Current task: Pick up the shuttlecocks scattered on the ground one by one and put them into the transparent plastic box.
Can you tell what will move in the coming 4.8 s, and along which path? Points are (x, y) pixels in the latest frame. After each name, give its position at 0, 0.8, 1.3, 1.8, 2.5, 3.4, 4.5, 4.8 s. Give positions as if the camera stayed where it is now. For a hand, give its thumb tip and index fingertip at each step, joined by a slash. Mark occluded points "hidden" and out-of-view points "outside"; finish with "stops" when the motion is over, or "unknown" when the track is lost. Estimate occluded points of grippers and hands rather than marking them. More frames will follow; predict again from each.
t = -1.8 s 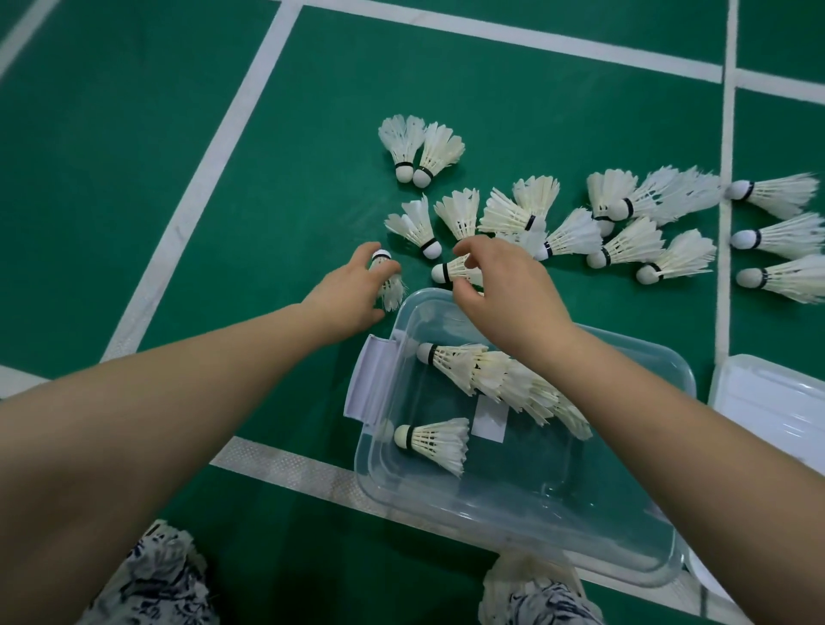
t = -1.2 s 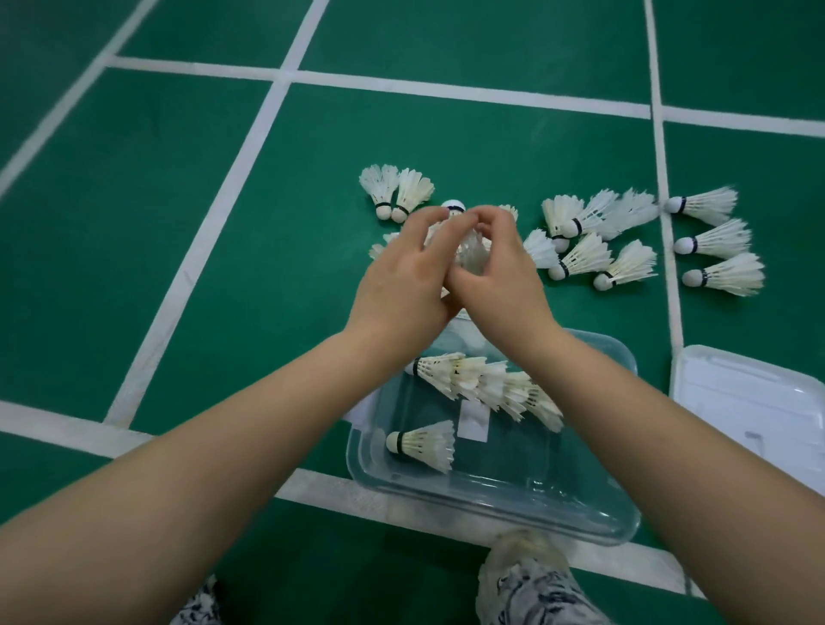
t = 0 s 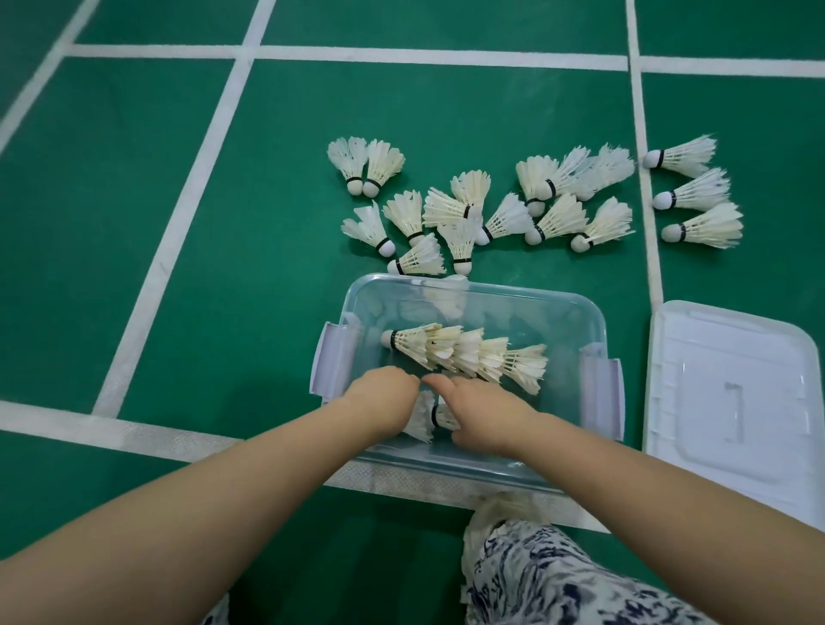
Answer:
white feather shuttlecock: (445, 414) (428, 416) (440, 421) (440, 421) (440, 421) (440, 421) (426, 421) (440, 415)
white feather shuttlecock: (419, 260) (419, 260) (419, 260) (419, 260) (416, 260) (487, 375) (448, 408) (470, 418)
left hand: (392, 395)/(406, 383) (397, 380)/(407, 375) (406, 265)/(412, 266) (402, 241)/(394, 211) (385, 243)/(364, 194) (445, 390)/(442, 321) (433, 407)/(437, 378) (428, 303)/(435, 292)
right hand: (460, 425)/(422, 376) (420, 425)/(413, 374) (426, 277)/(414, 270) (416, 253)/(404, 228) (418, 259)/(420, 242) (484, 392)/(491, 360) (439, 423)/(439, 373) (443, 302)/(426, 292)

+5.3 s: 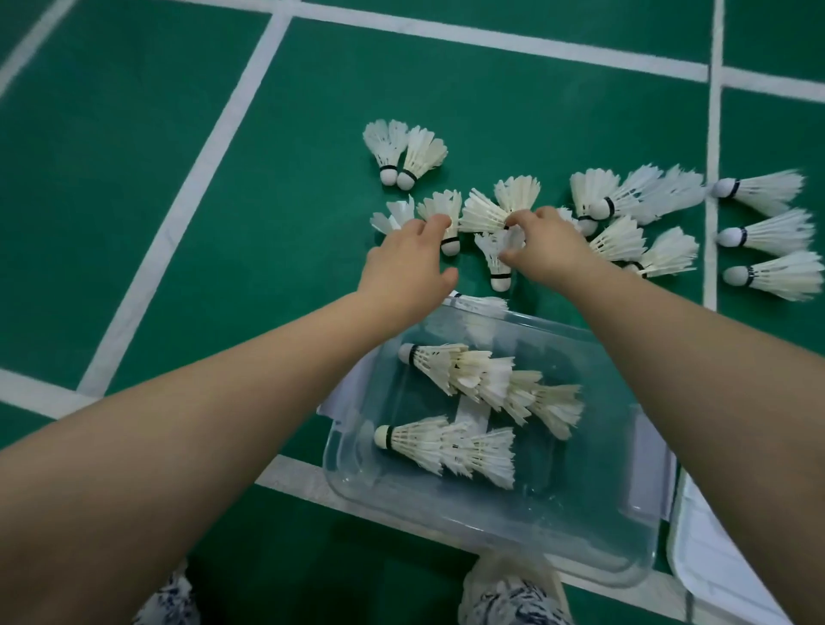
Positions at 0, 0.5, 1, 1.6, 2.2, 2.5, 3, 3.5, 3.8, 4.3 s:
white feather shuttlecock: (498, 256) (491, 241) (556, 324) (548, 444) (533, 457) (503, 450) (496, 466) (519, 468) stops
left hand: (451, 262)/(445, 216) (466, 263)/(449, 210) (561, 350)/(557, 279) (498, 474)/(512, 393) (493, 478)/(500, 426) (490, 477)/(510, 417) (479, 488)/(491, 438) (527, 311)/(521, 291) (487, 279)/(476, 252) (473, 275)/(477, 230)
right hand: (503, 249)/(508, 217) (498, 224)/(512, 225) (553, 358)/(600, 272) (556, 455)/(549, 402) (546, 461)/(533, 421) (506, 474)/(509, 428) (506, 481)/(501, 427) (552, 279)/(544, 270) (481, 285)/(491, 271) (475, 293)/(470, 297)

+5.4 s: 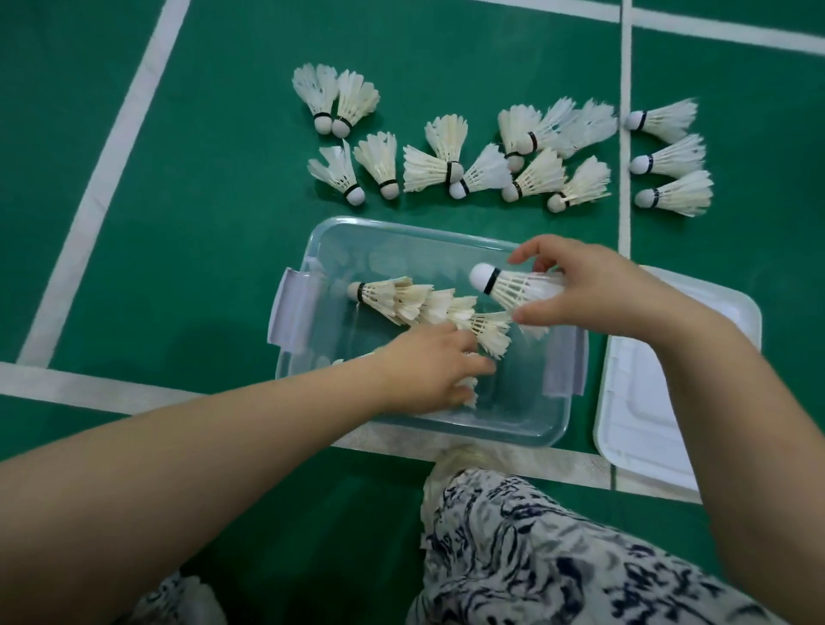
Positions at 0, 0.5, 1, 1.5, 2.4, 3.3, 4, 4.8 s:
white feather shuttlecock: (467, 389) (458, 381) (447, 384) (453, 380) stops
white feather shuttlecock: (516, 290) (490, 341) (468, 374) (468, 385) (484, 391) (486, 379) stops
cream feather shuttlecock: (428, 170) (428, 170) (428, 170) (428, 170) (428, 170) (428, 170) (412, 175) (429, 195)
left hand: (475, 385)/(488, 361) (456, 373)/(447, 366) (449, 374)/(452, 360) (420, 339)/(435, 339) (438, 348)/(426, 357) (379, 163)/(397, 160) (348, 170)/(356, 155) (429, 214)/(420, 203)
right hand: (507, 315)/(500, 260) (497, 353)/(477, 308) (474, 384)/(457, 348) (477, 388)/(460, 346) (482, 356)/(470, 359) (439, 190)/(431, 168) (414, 184)/(415, 143) (420, 223)/(421, 148)

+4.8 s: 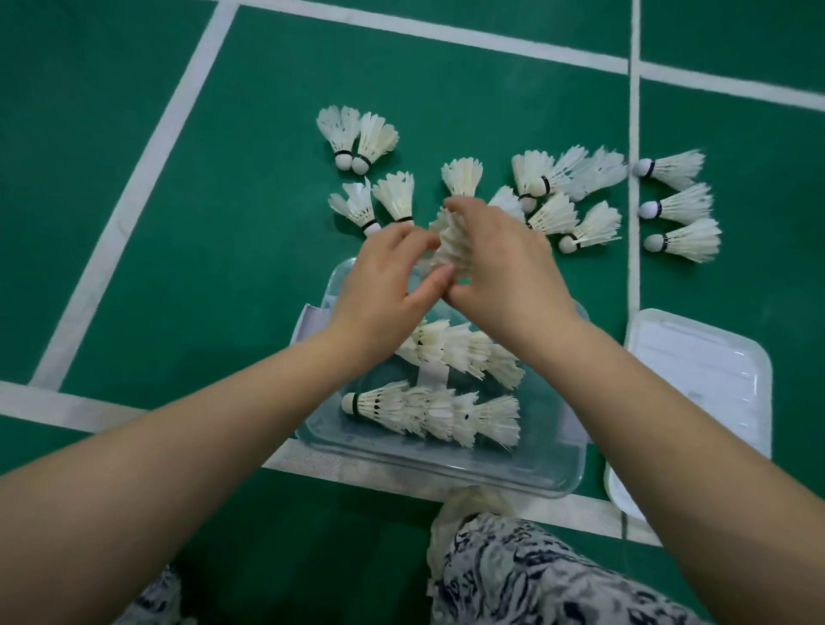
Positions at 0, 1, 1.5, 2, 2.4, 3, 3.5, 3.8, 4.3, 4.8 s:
cream feather shuttlecock: (450, 241) (501, 327) (504, 329) (508, 343) stops
cream feather shuttlecock: (396, 197) (396, 197) (396, 197) (396, 197) (396, 197) (392, 204) (442, 179) (471, 240) (458, 328) (491, 332)
left hand: (452, 263)/(441, 249) (490, 350)/(510, 355) (499, 345)/(493, 317) (432, 214)/(429, 207) (363, 197)/(357, 189) (347, 207)/(341, 196) (411, 178)/(390, 154) (471, 241)/(466, 254) (446, 325)/(436, 348) (487, 329)/(476, 331)
right hand: (441, 269)/(445, 198) (498, 380)/(487, 360) (498, 386)/(490, 363) (445, 225)/(450, 203) (401, 194)/(415, 173) (389, 217)/(413, 184) (440, 211)/(439, 132) (466, 277)/(445, 183) (525, 296)/(526, 244) (535, 290)/(525, 257)

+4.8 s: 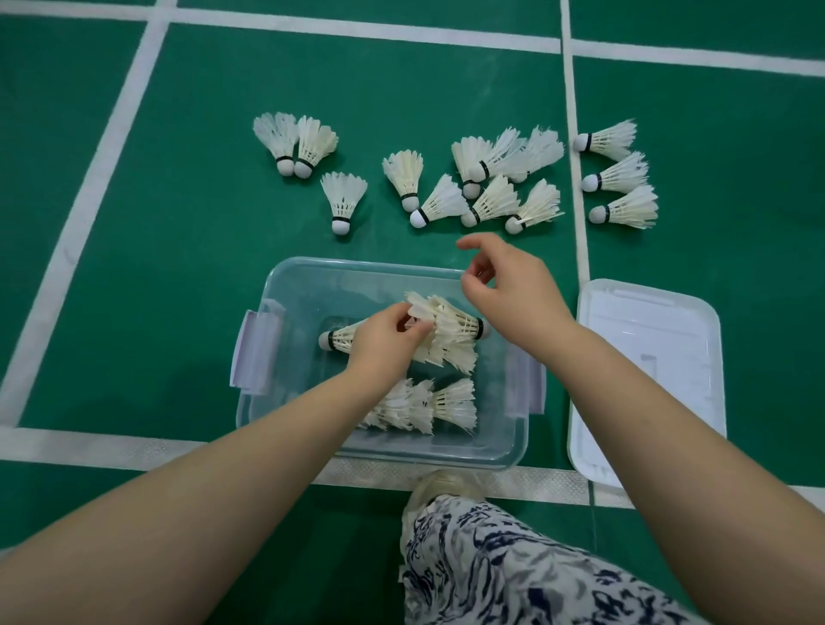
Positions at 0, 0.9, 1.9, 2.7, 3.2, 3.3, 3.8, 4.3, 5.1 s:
white feather shuttlecock: (343, 201) (343, 201) (315, 165) (364, 308) (402, 311) (408, 319) (401, 328) stops
white feather shuttlecock: (440, 202) (440, 202) (440, 202) (440, 202) (440, 202) (440, 202) (440, 202) (440, 200) (405, 187)
left hand: (430, 314)/(422, 318) (277, 174)/(279, 162) (307, 179)/(275, 154) (353, 307)/(355, 323) (401, 310)/(396, 333) (407, 316)/(395, 340) (346, 233)/(357, 237) (392, 195)/(379, 165) (395, 203)/(381, 154)
right hand: (466, 270)/(454, 239) (359, 183)/(373, 167) (315, 190)/(322, 120) (410, 273)/(415, 218) (435, 288)/(430, 260) (437, 289)/(431, 263) (450, 246)/(439, 237) (449, 205)/(464, 173) (413, 162)/(419, 170)

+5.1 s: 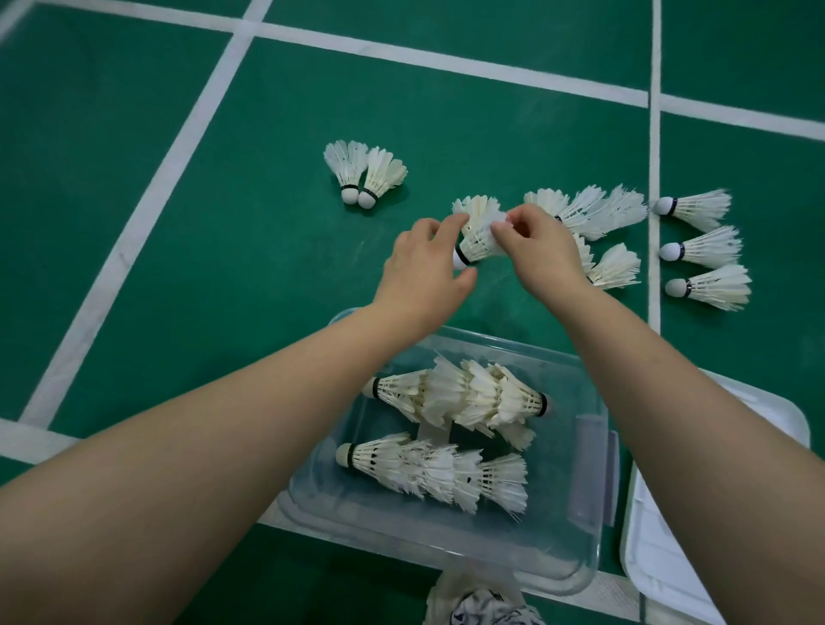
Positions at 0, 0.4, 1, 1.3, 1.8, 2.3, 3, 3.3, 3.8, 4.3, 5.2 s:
white feather shuttlecock: (480, 241) (446, 301) (369, 362) (406, 366) (437, 371) (423, 386) (423, 386) (423, 386) (423, 386) (423, 386) hidden
cream feather shuttlecock: (474, 210) (474, 210) (474, 210) (474, 210) (474, 210) (474, 210) (473, 221) (462, 218) (403, 282) (356, 355) (412, 374)
left hand: (471, 262)/(463, 208) (460, 273)/(469, 203) (363, 362)/(352, 380) (408, 369)/(403, 392) (430, 369)/(437, 386) (409, 287)/(412, 288) (411, 248)/(411, 239) (404, 246)/(403, 231) (405, 217)/(356, 163) (358, 324)/(346, 298) (403, 335)/(399, 345)
right hand: (495, 219)/(499, 227) (446, 265)/(447, 259) (414, 358)/(411, 323) (451, 377)/(446, 355) (448, 400)/(442, 341) (491, 300)/(483, 292) (469, 249)/(484, 262) (462, 242)/(473, 256) (430, 311)/(438, 297) (401, 411)/(399, 342) (428, 411)/(432, 363)

